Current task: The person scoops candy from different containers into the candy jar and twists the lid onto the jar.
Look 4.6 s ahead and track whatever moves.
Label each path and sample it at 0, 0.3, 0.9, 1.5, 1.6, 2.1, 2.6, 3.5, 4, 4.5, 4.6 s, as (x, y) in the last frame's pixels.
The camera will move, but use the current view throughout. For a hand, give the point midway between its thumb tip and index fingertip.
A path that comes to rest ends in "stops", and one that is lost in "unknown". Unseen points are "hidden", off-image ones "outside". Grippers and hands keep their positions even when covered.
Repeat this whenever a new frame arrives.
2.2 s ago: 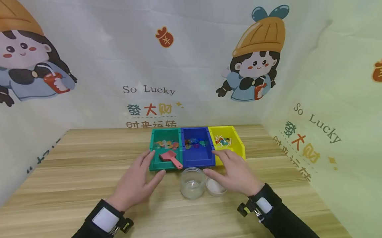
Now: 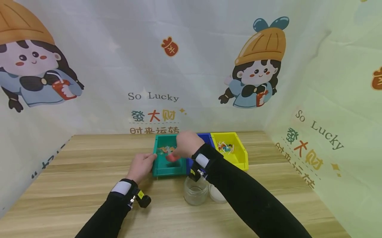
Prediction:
pink plastic scoop: (173, 157) (174, 161) (173, 153) (170, 152) (170, 153) (166, 153) (164, 153) (163, 153) (164, 151) (165, 146) (164, 146)
bunch of orange and pink candies: (167, 150) (167, 150) (167, 150) (167, 149) (167, 149) (164, 150) (163, 149) (162, 149) (163, 146) (164, 141) (164, 141)
right hand: (174, 151) (172, 153) (176, 145) (174, 148) (173, 148) (169, 149) (164, 150) (165, 150) (166, 148) (169, 151) (169, 151)

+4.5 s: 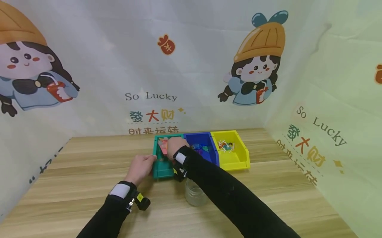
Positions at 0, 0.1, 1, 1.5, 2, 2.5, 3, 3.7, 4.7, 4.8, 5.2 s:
pink plastic scoop: (164, 147) (164, 147) (167, 137) (169, 135) (171, 136) (177, 138) (188, 141) (202, 148) (213, 165) (213, 167) (213, 171)
bunch of orange and pink candies: (163, 141) (163, 141) (166, 133) (170, 137) (175, 137) (181, 139) (194, 141) (209, 147) (218, 163) (217, 165) (217, 168)
left hand: (155, 155) (155, 154) (156, 154) (155, 154) (155, 153) (150, 148) (157, 148) (176, 166) (189, 179) (190, 180) (192, 181)
right hand: (168, 151) (168, 151) (171, 149) (173, 148) (180, 145) (186, 143) (198, 142) (212, 147) (221, 159) (221, 160) (220, 164)

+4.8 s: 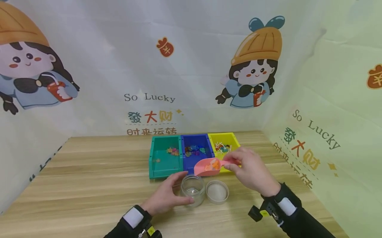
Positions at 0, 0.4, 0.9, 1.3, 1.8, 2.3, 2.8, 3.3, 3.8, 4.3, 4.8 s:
pink plastic scoop: (209, 167) (209, 171) (208, 174) (207, 174) (206, 172) (207, 173) (208, 173) (208, 170) (207, 163) (208, 152) (210, 146)
bunch of orange and pink candies: (214, 165) (214, 169) (212, 172) (207, 176) (192, 189) stops
left hand: (186, 180) (188, 182) (188, 182) (188, 182) (188, 183) (189, 182) (188, 182) (186, 177) (179, 163) (164, 147) (148, 142)
right hand: (217, 161) (216, 164) (214, 165) (213, 164) (212, 163) (213, 164) (214, 164) (214, 162) (214, 158) (215, 150) (217, 145)

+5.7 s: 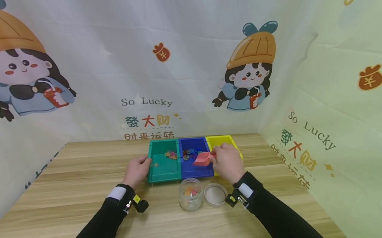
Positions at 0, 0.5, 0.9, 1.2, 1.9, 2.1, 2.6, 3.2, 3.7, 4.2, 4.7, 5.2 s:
pink plastic scoop: (204, 159) (198, 165) (195, 163) (192, 160) (190, 157) (190, 157) (188, 157) (189, 155) (190, 148) (193, 143) stops
bunch of multicolored candies: (189, 154) (189, 154) (189, 154) (187, 153) (188, 152) (187, 152) (186, 151) (187, 149) (188, 144) (190, 138) stops
right hand: (206, 155) (198, 160) (193, 158) (193, 155) (192, 155) (192, 156) (191, 159) (191, 156) (192, 157) (193, 154) (195, 153) (197, 154)

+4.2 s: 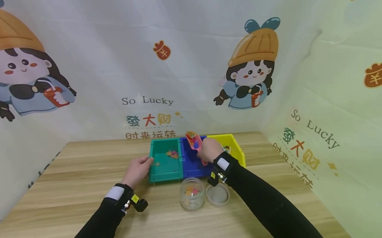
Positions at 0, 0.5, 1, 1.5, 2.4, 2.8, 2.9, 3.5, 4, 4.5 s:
pink plastic scoop: (195, 142) (195, 142) (197, 142) (200, 143) (205, 144) (206, 146) (206, 146) (209, 151) (211, 163) (211, 176)
bunch of multicolored candies: (192, 138) (192, 137) (193, 137) (196, 138) (199, 140) (200, 141) (200, 142) (202, 147) (203, 161) (204, 176)
left hand: (151, 154) (148, 149) (153, 148) (157, 152) (168, 162) (177, 172) (179, 176) (187, 184) stops
right hand: (195, 153) (196, 153) (199, 153) (203, 152) (211, 150) (212, 151) (213, 151) (217, 156) (219, 164) (219, 170)

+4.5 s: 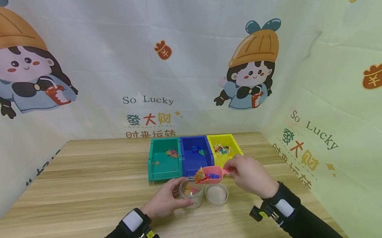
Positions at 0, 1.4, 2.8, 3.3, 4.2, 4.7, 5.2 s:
pink plastic scoop: (211, 175) (205, 174) (205, 170) (205, 162) (222, 142) (231, 143) (234, 151)
bunch of multicolored candies: (204, 175) (190, 192) stops
left hand: (187, 184) (187, 185) (181, 170) (171, 154) (146, 147) (147, 151) (149, 152)
right hand: (219, 169) (211, 167) (213, 165) (213, 159) (227, 144) (232, 144) (235, 150)

